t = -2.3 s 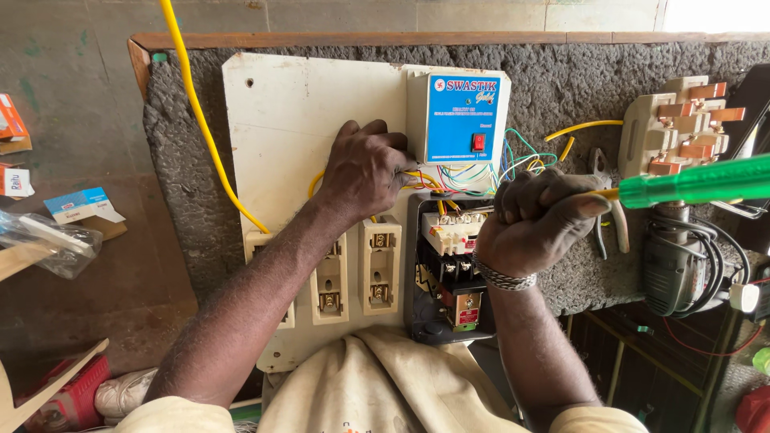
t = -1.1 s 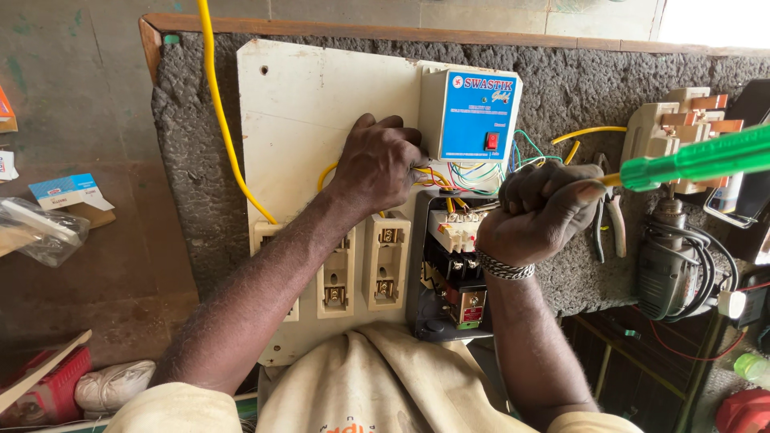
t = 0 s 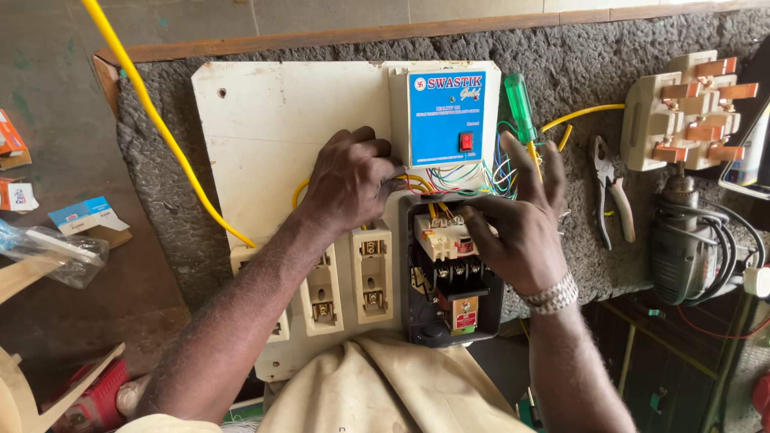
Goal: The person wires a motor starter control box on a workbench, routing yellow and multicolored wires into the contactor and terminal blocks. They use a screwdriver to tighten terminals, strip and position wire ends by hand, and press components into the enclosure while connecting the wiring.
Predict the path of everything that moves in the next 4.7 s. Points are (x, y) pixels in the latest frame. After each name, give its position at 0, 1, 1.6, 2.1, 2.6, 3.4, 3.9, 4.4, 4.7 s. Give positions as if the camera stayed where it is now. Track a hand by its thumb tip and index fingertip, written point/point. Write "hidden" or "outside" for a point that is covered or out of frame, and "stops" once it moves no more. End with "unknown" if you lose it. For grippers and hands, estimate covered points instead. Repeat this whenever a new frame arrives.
green-handled screwdriver: (529, 142) (529, 142) (529, 142) (529, 142) (526, 150) (633, 227) (619, 241) (586, 169) (590, 184)
thin red wire: (409, 183) (383, 210) (381, 203) (380, 201) (379, 204) (420, 182) (416, 185) stops
left hand: (399, 180)/(399, 175) (349, 194)/(353, 202) (340, 197)/(351, 204) (348, 194)/(364, 189) (348, 201)/(362, 194) (408, 186)/(402, 178) (406, 188)/(401, 180) (405, 185)/(398, 180) (399, 182)/(396, 180)
right hand: (469, 217)/(468, 201) (406, 230)/(418, 223) (412, 234)/(413, 219) (439, 244)/(416, 228) (493, 179)/(506, 170) (637, 224)/(573, 209) (603, 234)/(559, 209) (579, 174)/(525, 184) (571, 186)/(522, 202)

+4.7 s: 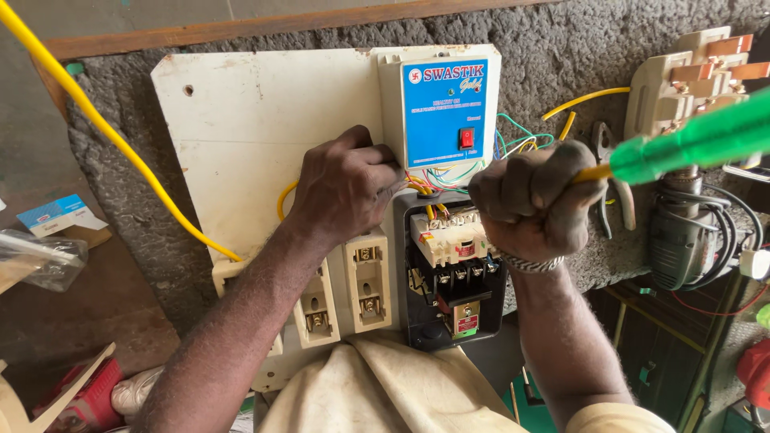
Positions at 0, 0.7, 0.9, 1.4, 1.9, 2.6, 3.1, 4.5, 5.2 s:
green-handled screwdriver: (602, 172) (623, 237) (589, 195) (537, 128) stops
thin red wire: (417, 182) (417, 186) (417, 186) (421, 184) (416, 190) (390, 204) (385, 202) (381, 195) (388, 200)
left hand: (402, 180)/(398, 177) (402, 185)/(402, 181) (403, 184)/(399, 182) (406, 188)/(404, 176) (404, 197)/(398, 185) (361, 201)/(362, 195) (340, 203)/(352, 202) (347, 191)/(358, 194) (355, 208)/(367, 209)
right hand: (607, 189)/(545, 205) (623, 266)/(556, 248) (691, 188)/(652, 183) (508, 192)/(510, 175) (455, 230)/(451, 210) (421, 233)/(423, 217) (437, 241)/(427, 221) (413, 220)/(430, 216) (411, 225)/(422, 213)

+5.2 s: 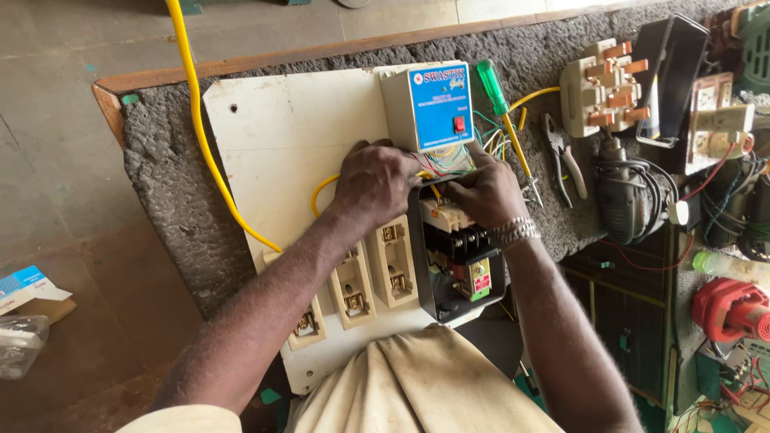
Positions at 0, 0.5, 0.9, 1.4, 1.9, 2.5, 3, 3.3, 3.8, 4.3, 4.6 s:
thin red wire: (427, 168) (431, 178) (427, 173) (427, 181) (428, 187) (430, 178) (431, 173) (428, 184) (427, 188) (432, 174) (456, 176)
left hand: (406, 175)/(414, 175) (408, 168)/(410, 175) (405, 170)/(405, 182) (404, 176)/(406, 170) (406, 185)/(409, 184) (404, 173)/(414, 176) (413, 168)/(417, 170) (395, 192)/(408, 186) (393, 195)/(401, 196) (399, 179)/(408, 182) (443, 178)/(436, 170)
right hand: (446, 188)/(450, 180) (445, 198)/(444, 179) (436, 196)/(442, 166) (444, 204)/(447, 189) (445, 206)/(438, 197) (447, 197)/(453, 189) (458, 191)/(459, 184) (446, 196)/(455, 190) (471, 210)/(444, 192) (486, 190)/(484, 192) (494, 174)/(490, 160)

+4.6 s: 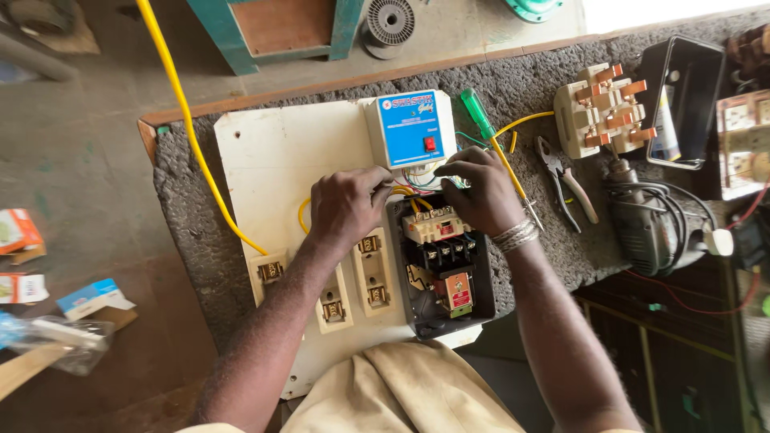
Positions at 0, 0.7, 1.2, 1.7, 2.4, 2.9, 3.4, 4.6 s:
thin blue and green wires: (467, 144) (436, 174) (450, 172) (451, 153) (398, 129) (435, 92) (437, 104) (522, 169)
thin red wire: (407, 188) (423, 187) stops
left hand: (394, 190)/(387, 182) (408, 187)/(414, 176) (396, 183)/(394, 181) (410, 180)/(434, 162) (405, 135)/(408, 126) (475, 132)/(473, 125) (444, 138)/(448, 126) (488, 164)/(506, 123)
right hand: (446, 185)/(441, 173) (460, 176)/(456, 166) (480, 179)/(471, 164) (484, 147)/(486, 127) (629, 141)/(623, 133) (494, 193)/(494, 142) (480, 151)/(486, 130) (500, 177)/(507, 144)

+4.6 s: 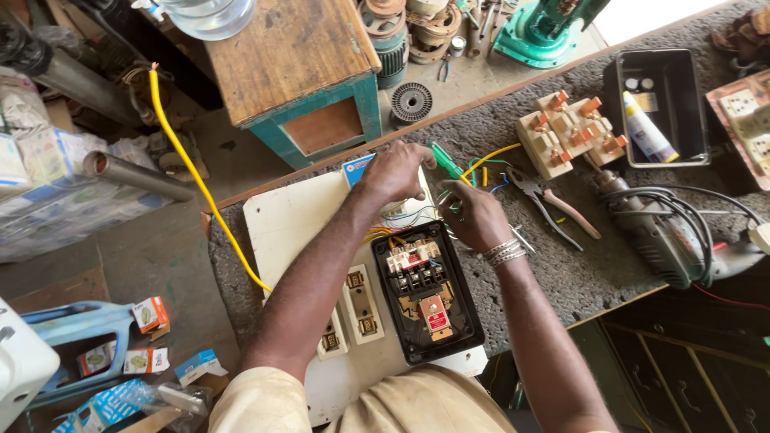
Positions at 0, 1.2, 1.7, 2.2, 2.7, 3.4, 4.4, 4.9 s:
thin yellow wire: hidden (285, 183) (367, 258) (348, 297) (346, 305) (381, 294) (379, 248) (344, 241)
thin blue and green wires: (443, 197) (462, 193) stops
left hand: (423, 199)/(433, 164) (246, 169)/(252, 134) (346, 291)/(358, 294) (320, 371)/(335, 368) (366, 306)/(354, 303) (375, 304)/(361, 307) (366, 256)/(363, 252) (341, 241)/(334, 230)
right hand: (442, 208)/(443, 180) (452, 195)/(460, 181) (394, 259)/(387, 225) (364, 332)/(358, 313) (392, 298)/(381, 293) (410, 297)/(402, 279) (405, 240)/(397, 236) (381, 248)/(379, 237)

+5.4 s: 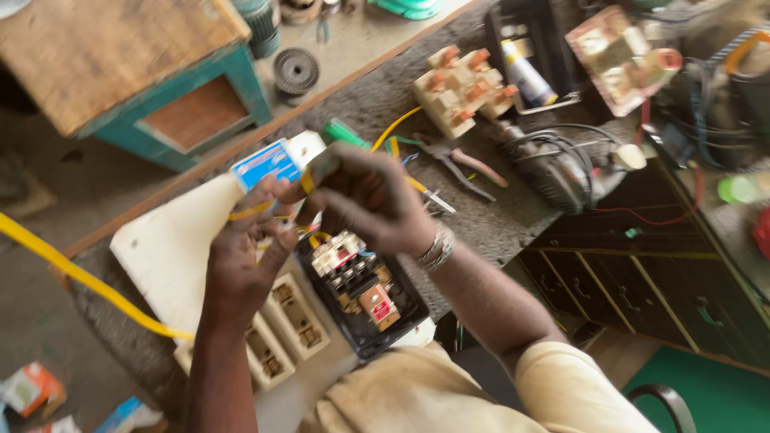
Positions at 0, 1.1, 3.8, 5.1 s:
thin yellow wire: (271, 202) (290, 232) (252, 215) (236, 199)
left hand: (293, 233)/(272, 185) (272, 236)/(273, 234) (264, 246)/(268, 239) (277, 234)/(285, 223)
right hand: (327, 204)/(318, 166) (279, 248)/(274, 224) unknown

